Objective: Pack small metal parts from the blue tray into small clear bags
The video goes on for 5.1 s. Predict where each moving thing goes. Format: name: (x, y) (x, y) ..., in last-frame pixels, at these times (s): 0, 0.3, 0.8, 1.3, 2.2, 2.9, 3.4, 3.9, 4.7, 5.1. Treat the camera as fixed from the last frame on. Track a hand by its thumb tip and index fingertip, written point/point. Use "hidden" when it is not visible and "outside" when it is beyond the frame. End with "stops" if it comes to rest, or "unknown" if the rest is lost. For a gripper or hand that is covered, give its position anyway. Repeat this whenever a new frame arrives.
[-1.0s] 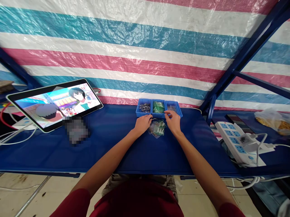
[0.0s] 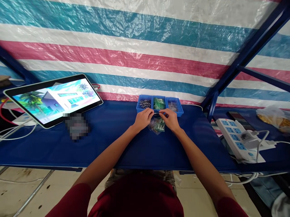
left hand: (153, 113)/(153, 114) (153, 112)/(154, 113) (155, 111)/(154, 111) (154, 111)/(153, 112) (151, 110)/(153, 108) (154, 111)/(153, 111) (155, 111)/(154, 112) (156, 113)/(155, 114) stops

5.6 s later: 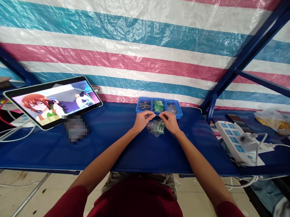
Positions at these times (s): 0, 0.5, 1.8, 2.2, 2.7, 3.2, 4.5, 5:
left hand: (155, 115)/(155, 115) (154, 113)/(153, 114) (157, 116)/(156, 115) (155, 114)/(155, 115) (154, 114)/(156, 114) (155, 113)/(155, 114) (156, 126)/(154, 123) (157, 120)/(156, 121)
right hand: (159, 114)/(159, 118) (161, 112)/(160, 119) (160, 114)/(159, 119) (161, 112)/(160, 118) (161, 113)/(159, 114) (157, 116)/(158, 119) (157, 129)/(159, 125) (158, 121)/(159, 119)

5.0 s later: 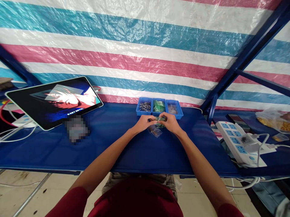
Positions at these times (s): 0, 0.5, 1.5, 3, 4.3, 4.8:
small clear bag of green parts: (159, 122) (157, 116) (157, 115) (158, 105) stops
small clear bag of metal parts: hidden (151, 126) (151, 126) (151, 126) (154, 124) (154, 117)
left hand: (157, 121)/(156, 122) (156, 117)/(155, 115) (155, 114)/(155, 117) (160, 107)/(157, 107) (155, 120)/(155, 120) (152, 114)/(151, 112)
right hand: (158, 121)/(159, 119) (160, 116)/(159, 113) (160, 115)/(159, 116) (164, 112)/(161, 112) (158, 119)/(157, 121) (159, 117)/(156, 116)

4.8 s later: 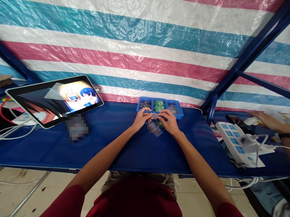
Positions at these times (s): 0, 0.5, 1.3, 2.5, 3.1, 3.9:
small clear bag of metal parts: (155, 116) (156, 118) (164, 111) (173, 108) stops
small clear bag of metal parts: (151, 127) (151, 127) (151, 127) (156, 116) stops
right hand: (159, 116)/(157, 116) (158, 117)/(157, 118) (165, 111)/(164, 114) (160, 115)/(158, 115) (158, 118)/(155, 114) (158, 117)/(157, 118)

